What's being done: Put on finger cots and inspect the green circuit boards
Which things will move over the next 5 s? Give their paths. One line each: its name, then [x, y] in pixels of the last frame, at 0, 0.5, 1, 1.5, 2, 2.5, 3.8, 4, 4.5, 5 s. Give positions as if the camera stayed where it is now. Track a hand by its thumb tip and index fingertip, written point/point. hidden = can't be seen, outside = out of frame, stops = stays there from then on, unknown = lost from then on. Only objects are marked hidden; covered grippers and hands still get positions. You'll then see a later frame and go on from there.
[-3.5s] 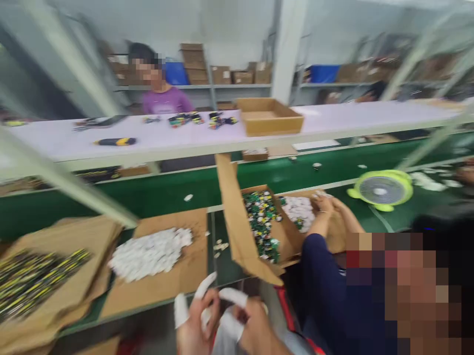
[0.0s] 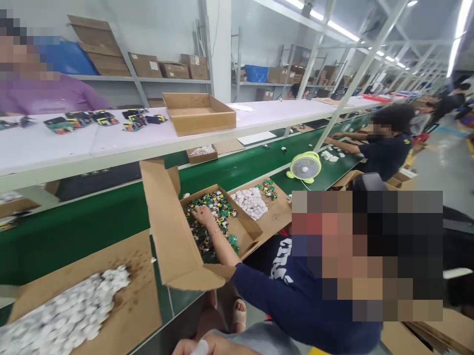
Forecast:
right hand: [195, 210]/[196, 220] [186, 215]/[197, 219] unknown

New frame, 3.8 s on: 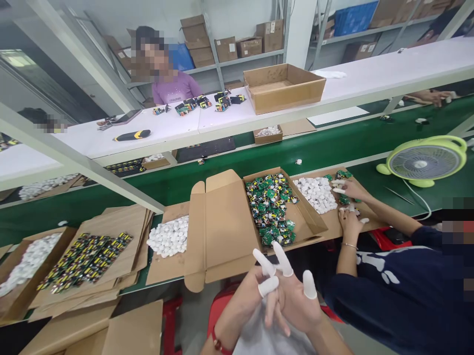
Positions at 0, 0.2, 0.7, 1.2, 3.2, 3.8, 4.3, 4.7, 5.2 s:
left hand: [281, 272]/[285, 283] [273, 270]/[280, 270] [278, 279]/[277, 276] [258, 248]/[258, 240] [250, 267]/[248, 255] [196, 278]/[197, 268] [192, 273]/[195, 269] [176, 279]/[178, 272] [208, 256]/[211, 249]
right hand: [306, 267]/[268, 245] [306, 261]/[266, 246] [289, 260]/[267, 252] [306, 251]/[298, 241] [284, 243]/[284, 232] [274, 263]/[276, 264] [270, 240]/[274, 236] [275, 244]/[269, 240] [273, 244]/[270, 236]

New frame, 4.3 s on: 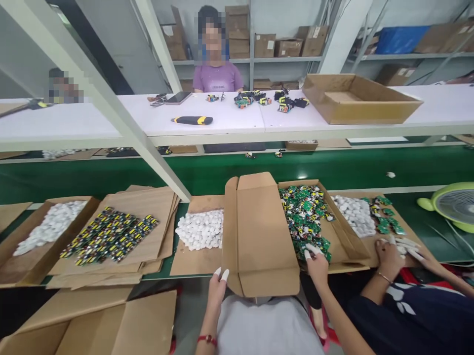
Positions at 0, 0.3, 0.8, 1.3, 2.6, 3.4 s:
small green circuit board with yellow and white parts: hidden [306, 246] [311, 252] [290, 272] [266, 237] [267, 241]
left hand: [225, 269]/[226, 264] [210, 272]/[210, 264] [254, 257]/[252, 249] [295, 273]/[289, 254] [265, 237]/[267, 221] [261, 249]/[270, 229]
right hand: [307, 251]/[307, 247] [311, 257]/[303, 251] [316, 258]/[310, 248] [287, 281]/[294, 253] [283, 275]/[289, 224] [263, 253]/[269, 226]

